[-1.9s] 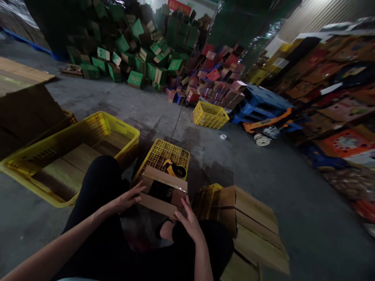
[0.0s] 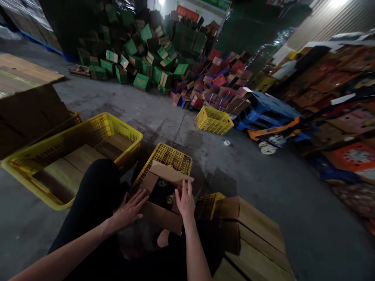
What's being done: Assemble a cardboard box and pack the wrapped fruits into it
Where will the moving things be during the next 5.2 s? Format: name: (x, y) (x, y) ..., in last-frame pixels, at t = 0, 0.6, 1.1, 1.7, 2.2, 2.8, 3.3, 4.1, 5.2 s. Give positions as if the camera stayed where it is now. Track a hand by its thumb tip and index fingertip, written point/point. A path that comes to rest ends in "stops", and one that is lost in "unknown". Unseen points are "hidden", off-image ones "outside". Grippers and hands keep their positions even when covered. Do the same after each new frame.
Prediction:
left hand: (138, 212)/(148, 197) (162, 180)/(162, 168) (162, 180)/(161, 169) (161, 185)/(161, 170) (157, 185)/(161, 170) (152, 178)/(159, 162) (140, 172)/(152, 165) (151, 185)/(155, 172) (148, 187)/(153, 172)
right hand: (178, 189)/(184, 179) (177, 189)/(183, 180) (175, 188)/(183, 181) (190, 195)/(198, 188) (197, 202)/(199, 201) (195, 202)/(196, 202) (194, 203)/(192, 186) (185, 193)/(189, 185) (178, 194)/(179, 186)

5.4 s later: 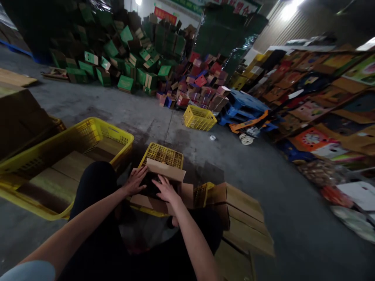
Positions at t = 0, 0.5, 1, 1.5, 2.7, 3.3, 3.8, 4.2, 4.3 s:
dark wrapped fruit: (169, 190) (171, 183) (173, 180) (173, 182) (172, 184) hidden hidden hidden (165, 184)
left hand: (145, 183)/(149, 170) (142, 182)/(149, 169) (148, 181)/(154, 175) (154, 180)/(156, 184) (162, 169)/(165, 180) (149, 191)/(149, 192) (162, 172)/(154, 179) (166, 187)/(157, 195) (166, 193)/(157, 199)
right hand: (161, 194)/(154, 182) (173, 190)/(173, 192) (177, 187)/(175, 186) (178, 186)/(176, 186) (178, 183)/(175, 177) (165, 186)/(161, 188) (172, 189)/(167, 183) (171, 184)/(167, 185) (175, 185)/(171, 184)

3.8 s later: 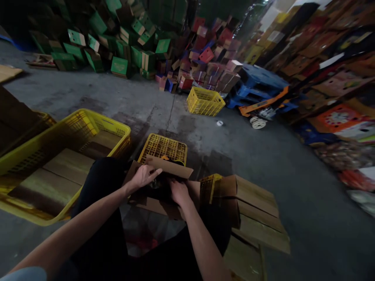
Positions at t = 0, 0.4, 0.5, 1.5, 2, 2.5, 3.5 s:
left hand: (160, 170)/(152, 178) (166, 186)/(158, 195) (167, 192)/(158, 199) unknown
right hand: (174, 187)/(169, 180) (173, 181)/(169, 182) (178, 182)/(174, 181) (182, 183)/(181, 183) (181, 181)/(180, 183) (177, 179)/(174, 180) (172, 189)/(169, 179)

